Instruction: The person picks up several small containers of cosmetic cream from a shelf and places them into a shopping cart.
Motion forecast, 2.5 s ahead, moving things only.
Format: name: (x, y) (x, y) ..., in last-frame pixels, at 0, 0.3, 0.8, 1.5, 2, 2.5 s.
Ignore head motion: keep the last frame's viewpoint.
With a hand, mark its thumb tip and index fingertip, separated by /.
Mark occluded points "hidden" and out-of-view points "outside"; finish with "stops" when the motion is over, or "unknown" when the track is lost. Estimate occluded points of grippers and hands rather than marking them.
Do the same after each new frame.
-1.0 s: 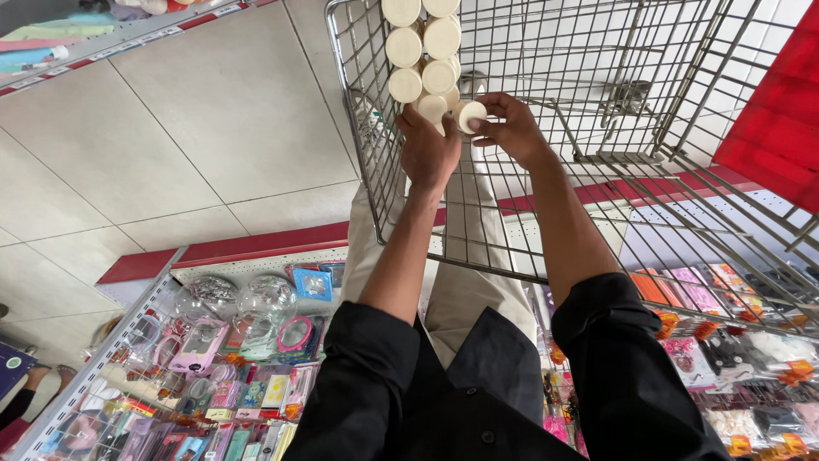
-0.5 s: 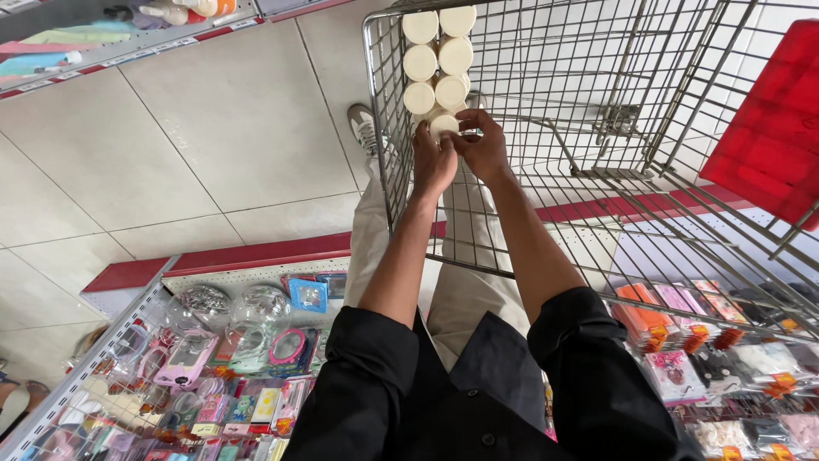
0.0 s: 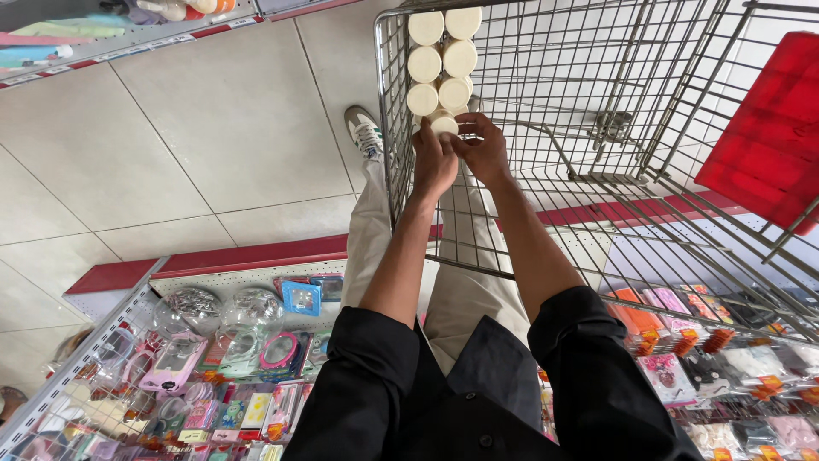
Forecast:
left hand: (445, 138)/(427, 120) (428, 126)/(422, 115) (426, 123)/(418, 114) (396, 221)/(401, 187) unknown
right hand: (447, 135)/(456, 119) (438, 132)/(452, 118) (437, 130)/(449, 116) (547, 141)/(535, 135) unknown

